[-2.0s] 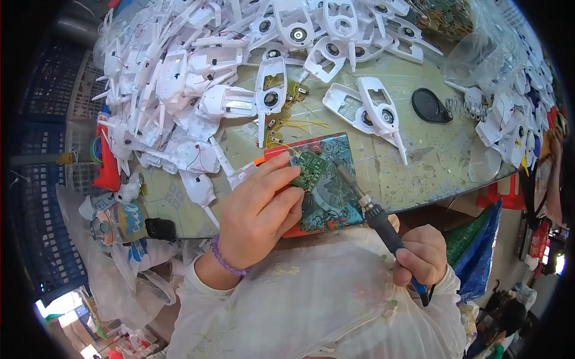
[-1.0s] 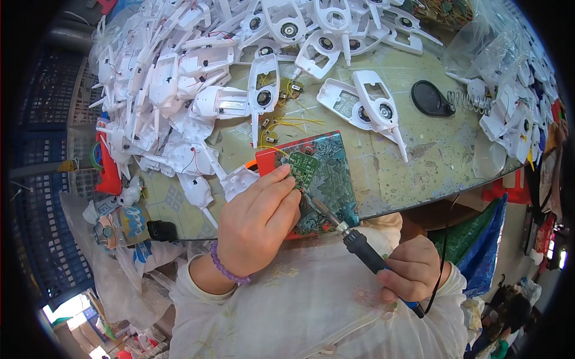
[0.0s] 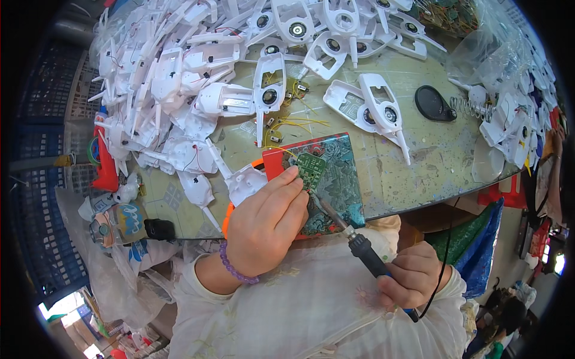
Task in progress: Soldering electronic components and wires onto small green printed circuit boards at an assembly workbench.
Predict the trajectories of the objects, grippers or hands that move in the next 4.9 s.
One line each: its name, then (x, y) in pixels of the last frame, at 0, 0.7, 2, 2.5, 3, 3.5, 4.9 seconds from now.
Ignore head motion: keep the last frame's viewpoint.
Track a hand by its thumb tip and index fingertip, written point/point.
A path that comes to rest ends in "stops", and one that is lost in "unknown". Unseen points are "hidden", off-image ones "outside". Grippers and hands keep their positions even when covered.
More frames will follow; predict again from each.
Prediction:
soldering iron with blue and black handle: (368, 256) (534, 173) (497, 138) stops
green circuit board with yellow wires: (309, 171) (301, 169) (286, 189) (255, 196) (262, 199) (269, 199) (241, 190)
left hand: (297, 205)/(301, 193) (291, 202)/(297, 193) (283, 211)/(279, 163) (246, 213)/(248, 164) (255, 216)/(261, 173) (262, 218)/(265, 175) (239, 207)/(233, 167)
right hand: (376, 301)/(382, 279) (550, 188)/(542, 186) (418, 172)/(430, 166) (291, 189)/(274, 165) (289, 168)/(276, 149) (305, 208)/(290, 188) (283, 197)/(276, 186)

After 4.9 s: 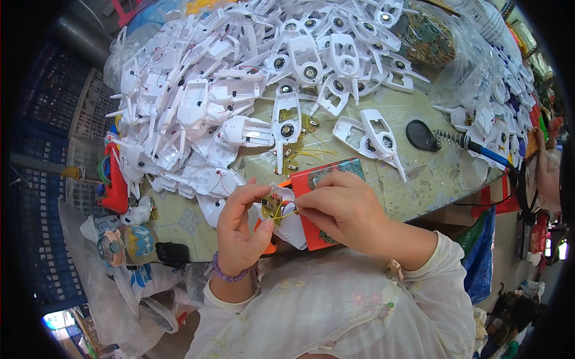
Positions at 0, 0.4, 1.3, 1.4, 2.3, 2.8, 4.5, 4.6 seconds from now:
soldering iron with blue and black handle: (474, 147) (474, 147) (474, 147) (474, 147) (474, 147) (514, 165) (389, 260) (393, 260)
white plastic front shell with speaker: (381, 136) (381, 136) (378, 126) (379, 163) (340, 209) stops
left hand: (269, 224)/(264, 188) (285, 226)/(290, 189) (278, 198)/(282, 188) (279, 201)/(280, 189) (328, 225)/(325, 221) (324, 226)/(322, 225) (328, 229)/(325, 227) (328, 228)/(325, 227)
right hand: (309, 212)/(304, 202) (309, 225)/(296, 214) (391, 135)/(390, 116) (391, 150)/(390, 128) (490, 169)/(498, 172) (532, 171)/(528, 166) (401, 294)/(415, 279) (404, 298)/(419, 281)

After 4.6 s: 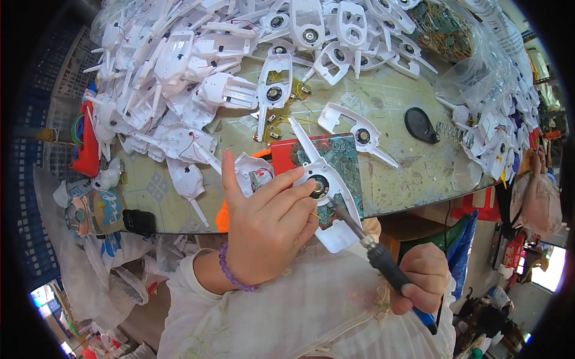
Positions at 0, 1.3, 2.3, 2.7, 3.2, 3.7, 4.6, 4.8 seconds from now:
soldering iron with blue and black handle: (386, 265) (414, 221) (412, 233) (404, 237) (416, 220) (410, 174) (376, 201) (394, 197)
left hand: (309, 211)/(306, 208) (305, 214)/(307, 208) (311, 208)/(309, 209) (311, 206)/(308, 209) (310, 195)/(309, 192) (288, 209)/(293, 194) (303, 201)/(305, 199) (309, 197)/(313, 193)
right hand: (386, 302)/(405, 285) (415, 259)/(427, 240) (410, 279)/(419, 260) (397, 281)/(414, 264) (416, 269)/(426, 244) (402, 228)/(424, 201) (375, 246)/(393, 219) (391, 245)/(412, 218)

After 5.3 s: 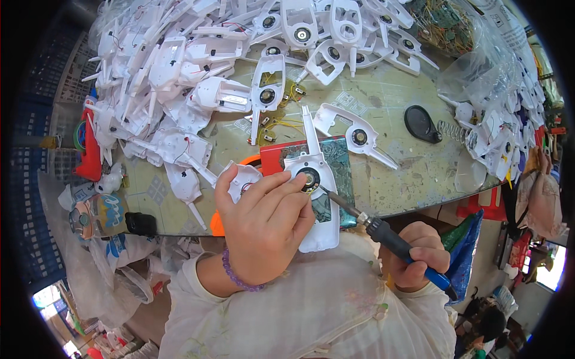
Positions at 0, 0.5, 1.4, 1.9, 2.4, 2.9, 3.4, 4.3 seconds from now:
soldering iron with blue and black handle: (388, 239) (383, 239) (497, 195) (482, 147) (478, 145) stops
green circuit board with yellow wires: hidden hidden hidden hidden (259, 208) (248, 197) hidden hidden
white plastic back shell with red wire: (244, 181) (244, 181) (244, 181) (244, 181) (244, 181) (243, 206) (249, 231) hidden
white plastic front shell with speaker: (313, 191) (313, 191) (310, 191) (315, 191) (315, 185) (268, 154) (274, 212) hidden
left hand: (299, 203)/(301, 201) (301, 203)/(301, 203) (295, 201)/(296, 202) (298, 202)/(297, 196) (261, 244)/(252, 189) (239, 212)/(236, 203) (262, 243)/(263, 183) (207, 254)/(200, 245)
right hand: (406, 269)/(413, 251) (401, 271)/(410, 254) (511, 215)/(506, 211) (485, 140)/(482, 141) (312, 249)/(330, 224) (294, 212)/(288, 198) (299, 246)/(284, 247) (332, 230)/(321, 235)

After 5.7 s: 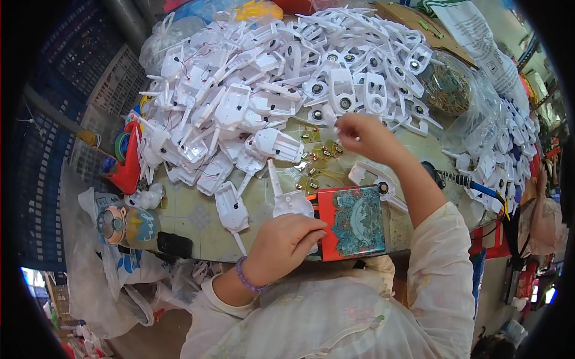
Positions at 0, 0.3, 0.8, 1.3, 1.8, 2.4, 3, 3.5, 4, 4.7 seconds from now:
white plastic front shell with speaker: (334, 123) (377, 128) (369, 203) (378, 177) stops
white plastic back shell with red wire: (292, 206) (269, 214) (269, 214) (269, 214) (269, 214) (269, 214) (269, 214) (269, 218) (258, 216) (307, 214)
green circuit board with yellow wires: hidden hidden (312, 162) (307, 166) (336, 143) (350, 131) (356, 192) (358, 225) (346, 214) (354, 215)
small circuit board with yellow wires: hidden hidden (316, 150) (314, 136) (294, 104) (280, 119) (311, 137) stops
left hand: (321, 236)/(321, 225) (322, 165)/(323, 151) (320, 144)/(317, 139) (306, 146)/(307, 142) (295, 125)/(294, 118) (280, 140)/(278, 132) (323, 214)/(333, 200) (263, 210)/(272, 199) (244, 209)/(240, 203) (331, 231)/(331, 222)
right hand: (343, 139)/(342, 133) (380, 152)/(376, 132) (388, 214)/(387, 207) (381, 167)/(380, 158) (326, 162)/(328, 150) (340, 146)/(345, 137) (362, 185)/(355, 177) (364, 218)/(355, 204) (378, 222)/(374, 210) (355, 225)/(360, 203)

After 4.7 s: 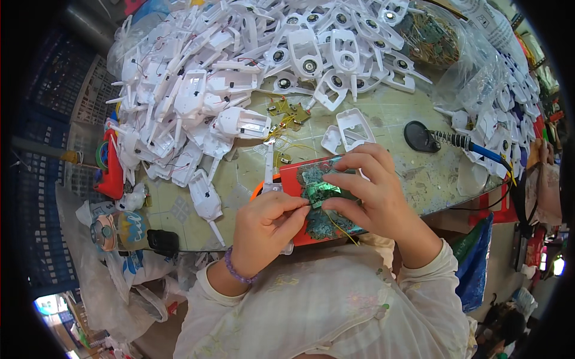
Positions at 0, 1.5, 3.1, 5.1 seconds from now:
soldering iron with blue and black handle: (474, 147) (474, 147) (377, 251) (411, 203)
left hand: (303, 212)/(302, 202) (308, 217)/(310, 209) (306, 219)/(310, 210) (299, 234)/(285, 219)
right hand: (329, 203)/(331, 178) (338, 199)/(320, 177) (410, 296)/(409, 271) (429, 272)/(435, 243)

